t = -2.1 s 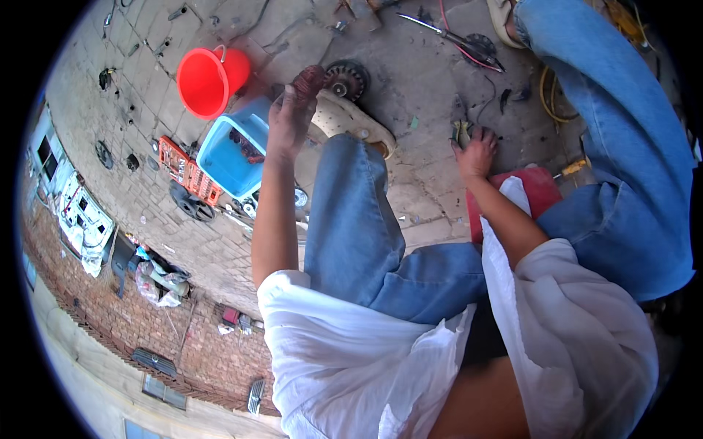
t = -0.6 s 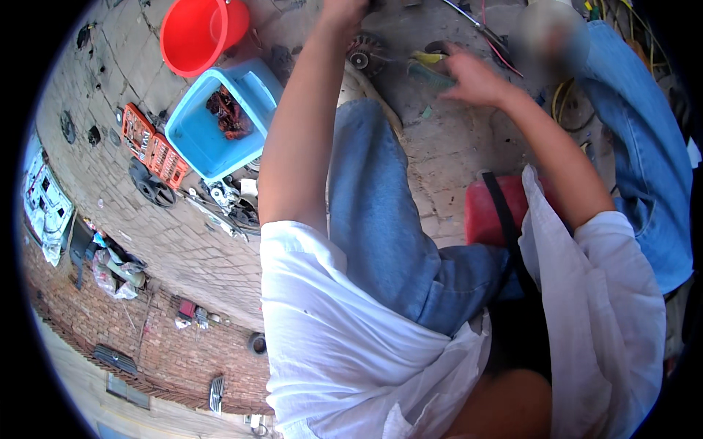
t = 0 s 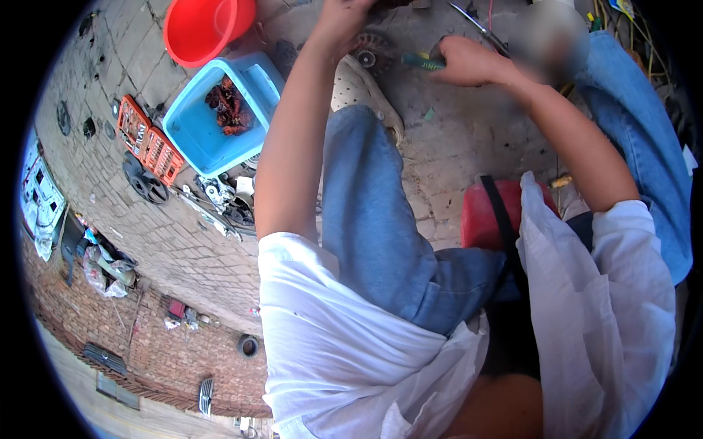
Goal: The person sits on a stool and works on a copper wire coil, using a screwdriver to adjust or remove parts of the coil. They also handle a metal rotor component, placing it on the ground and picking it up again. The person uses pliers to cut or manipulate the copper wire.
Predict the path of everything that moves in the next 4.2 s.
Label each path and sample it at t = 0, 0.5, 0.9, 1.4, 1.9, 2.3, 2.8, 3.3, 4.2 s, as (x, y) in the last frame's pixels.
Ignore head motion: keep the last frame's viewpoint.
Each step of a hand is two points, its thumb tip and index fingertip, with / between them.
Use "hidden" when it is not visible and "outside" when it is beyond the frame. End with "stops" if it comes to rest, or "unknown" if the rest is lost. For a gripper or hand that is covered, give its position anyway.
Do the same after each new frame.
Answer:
copper wire coil: hidden hidden hidden hidden (463, 11) (543, 399) outside outside (507, 432)
green and yellow pliers: (424, 60) (416, 46) (428, 41) (464, 61) (474, 89) stops
left hand: outside outside outside outside outside outside/(494, 388) outside outside outside/(494, 427)
right hand: (435, 78)/(448, 70) (438, 60)/(442, 52) (433, 54)/(446, 42) (474, 77)/(481, 61) (563, 31)/outside (612, 310)/(629, 267) (526, 249)/(526, 237) (575, 404)/(588, 397) (592, 366)/(575, 356)

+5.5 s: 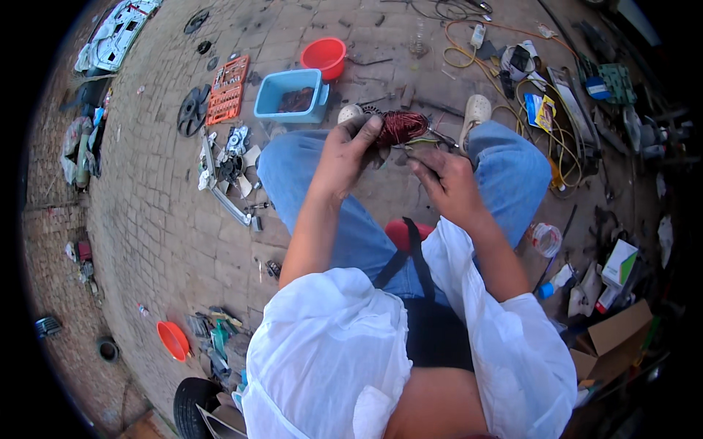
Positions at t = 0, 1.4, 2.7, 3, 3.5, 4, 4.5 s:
copper wire coil: (400, 127) (405, 152) (435, 180) (445, 190) (449, 187) (448, 178) (423, 141)
left hand: (378, 118)/(386, 120) (378, 137)/(398, 140) (433, 165)/(435, 155) (441, 172)/(446, 155) (450, 170)/(450, 150) (449, 156)/(451, 144) (435, 150)/(416, 111)
right hand: (409, 166)/(409, 157) (416, 185)/(417, 172) (460, 175)/(449, 158) (487, 176)/(461, 170) (470, 180)/(462, 169) (465, 171)/(452, 130) (463, 140)/(463, 130)

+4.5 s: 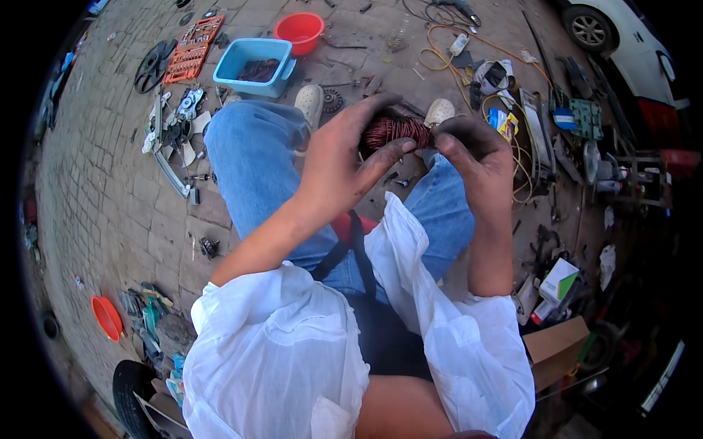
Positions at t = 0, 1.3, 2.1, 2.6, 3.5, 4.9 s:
copper wire coil: (395, 134) (384, 115) (371, 129) (347, 186) (326, 83) (310, 101)
black-handled screwdriver: (392, 126) (392, 126) (392, 126) (392, 126) (392, 126) (363, 116)
left hand: (407, 146)/(395, 101) (392, 119)/(375, 91) (370, 127)/(359, 116) (331, 179)/(339, 173) (331, 89)/(332, 88) (313, 99)/(313, 108)
right hand: (439, 140)/(439, 130) (406, 128)/(415, 115) (381, 145)/(392, 139) (346, 200)/(375, 160) (323, 100)/(347, 70) (352, 123)/(363, 120)

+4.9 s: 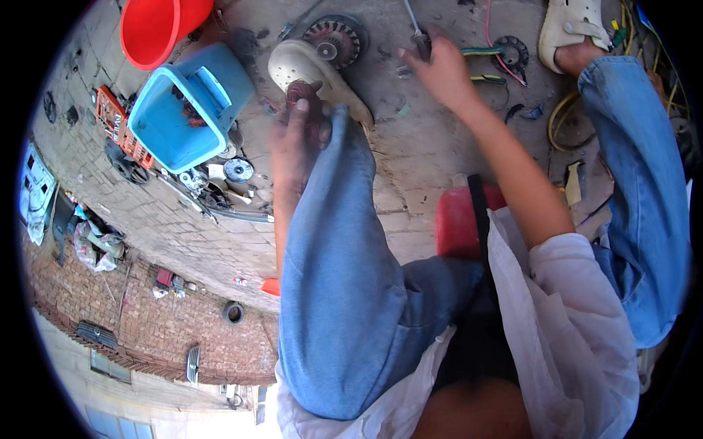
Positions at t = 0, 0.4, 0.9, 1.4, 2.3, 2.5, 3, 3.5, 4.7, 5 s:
copper wire coil: (302, 97) (305, 99) (307, 100) (311, 98) (319, 96) stops
black-handled screwdriver: (421, 38) (415, 29) (412, 29) (409, 25) (389, 89) (386, 89) (378, 92) (384, 89) (403, 79) (393, 87)
left hand: (305, 100)/(318, 90) (311, 101)/(321, 89) (314, 103)/(322, 93) (321, 101)/(327, 93) (330, 97)/(333, 89) stops
right hand: (406, 51)/(420, 28) (360, 49)/(381, 28) (399, 41)/(435, 28) (397, 40)/(428, 35) (399, 91)/(394, 85) (399, 90)/(391, 87) (390, 87)/(381, 93) (394, 89)/(387, 94) (409, 75)/(406, 89) (398, 79)/(394, 96)

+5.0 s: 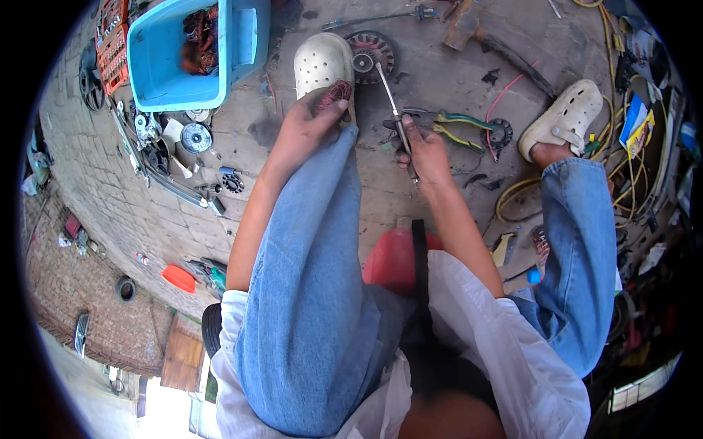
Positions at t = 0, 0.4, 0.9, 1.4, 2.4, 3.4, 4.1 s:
black-handled screwdriver: (399, 122) (407, 118) (402, 119) (398, 116) (419, 111) (418, 105) (414, 101)
right hand: (406, 117)/(391, 129) (415, 113)/(396, 125) (411, 115)/(392, 127) (408, 112)/(390, 121) (420, 116)/(429, 119) (415, 107)/(424, 119) (413, 100)/(416, 114)

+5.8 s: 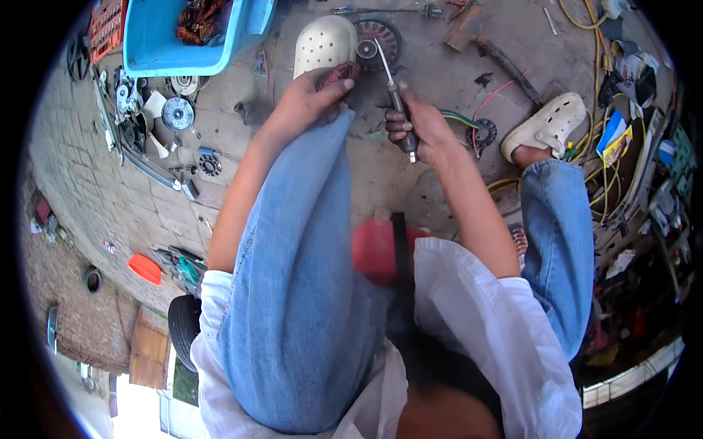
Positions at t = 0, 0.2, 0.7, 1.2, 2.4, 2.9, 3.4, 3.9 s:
copper wire coil: (339, 76) (341, 75) (341, 78) (343, 77) (402, 13) (577, 27) (448, 16) (466, 24)
black-handled screwdriver: (394, 93) (429, 98) (476, 86) stops
left hand: (351, 84)/(347, 91) (351, 84)/(349, 90) (350, 85)/(348, 89) (349, 87)/(349, 89) (417, 19)/(406, 7) (635, 62)/outside (525, 72)/(471, 6) (476, 82)/(444, 22)
right hand: (406, 83)/(386, 103) (438, 92)/(416, 107) (400, 47)/(412, 32) (415, 49)/(423, 46) (427, 45)/(445, 51) outside outside outside

